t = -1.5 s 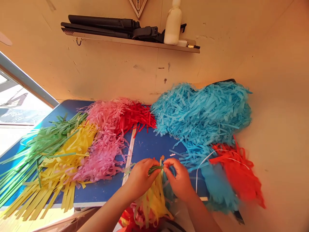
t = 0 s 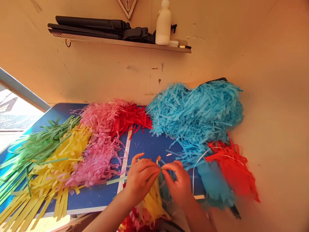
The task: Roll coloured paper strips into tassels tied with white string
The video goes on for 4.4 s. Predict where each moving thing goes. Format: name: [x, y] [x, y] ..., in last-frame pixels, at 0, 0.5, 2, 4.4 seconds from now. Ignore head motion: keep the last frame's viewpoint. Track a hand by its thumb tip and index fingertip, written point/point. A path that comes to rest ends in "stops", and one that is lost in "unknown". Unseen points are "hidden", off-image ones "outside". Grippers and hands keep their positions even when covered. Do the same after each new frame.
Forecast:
multicoloured paper tassel bunch on white string: [151, 201] [151, 202] [160, 175] outside
left hand: [158, 168]/[162, 171] [157, 168]/[161, 172] [156, 165]/[153, 166] outside
right hand: [165, 169]/[163, 169] [165, 170]/[161, 170] [239, 149]/[234, 150] outside

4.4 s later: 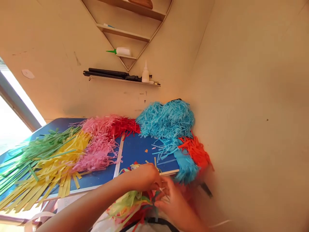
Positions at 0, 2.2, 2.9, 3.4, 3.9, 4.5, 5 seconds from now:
multicoloured paper tassel bunch on white string: [133, 203] [164, 191] [145, 185] [150, 200] [134, 203] [143, 194] [150, 185]
left hand: [159, 191]/[158, 193] [113, 187]/[112, 200] [62, 187]/[63, 193] [155, 184]/[155, 190] [151, 192]/[151, 198] [136, 178]/[138, 181] [148, 160]/[145, 168]
right hand: [162, 200]/[162, 182] [202, 179]/[204, 179] [180, 172]/[179, 172] [169, 169]/[166, 169] unknown

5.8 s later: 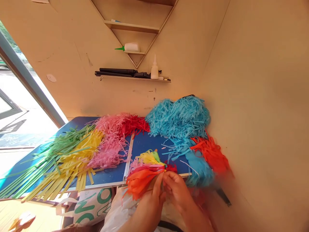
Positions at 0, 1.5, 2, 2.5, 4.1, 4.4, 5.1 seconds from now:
multicoloured paper tassel bunch on white string: [146, 173] hidden [91, 197] [146, 188] [110, 170] [158, 181] [158, 184]

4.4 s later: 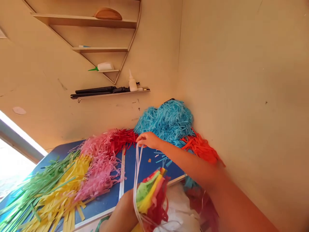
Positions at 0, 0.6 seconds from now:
right hand: [140, 147]/[137, 148] [142, 179]/[142, 176]

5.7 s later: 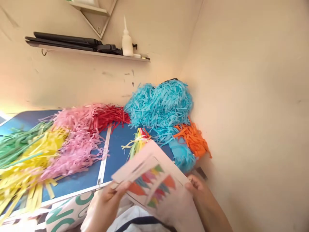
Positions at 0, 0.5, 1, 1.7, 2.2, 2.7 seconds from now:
flat white printed tassel packaging box: [154, 187] [126, 181] [142, 208] [120, 221] [128, 198] [133, 201]
right hand: [188, 182]/[188, 187] [182, 190]/[174, 178] [151, 205]/[153, 196] [138, 204]/[133, 208] [135, 195]/[132, 190] [144, 180]/[147, 170]

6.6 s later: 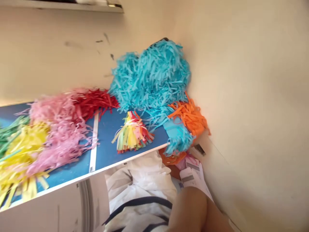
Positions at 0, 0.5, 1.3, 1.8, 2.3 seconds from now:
flat white printed tassel packaging box: hidden outside outside [51, 221] [66, 211]

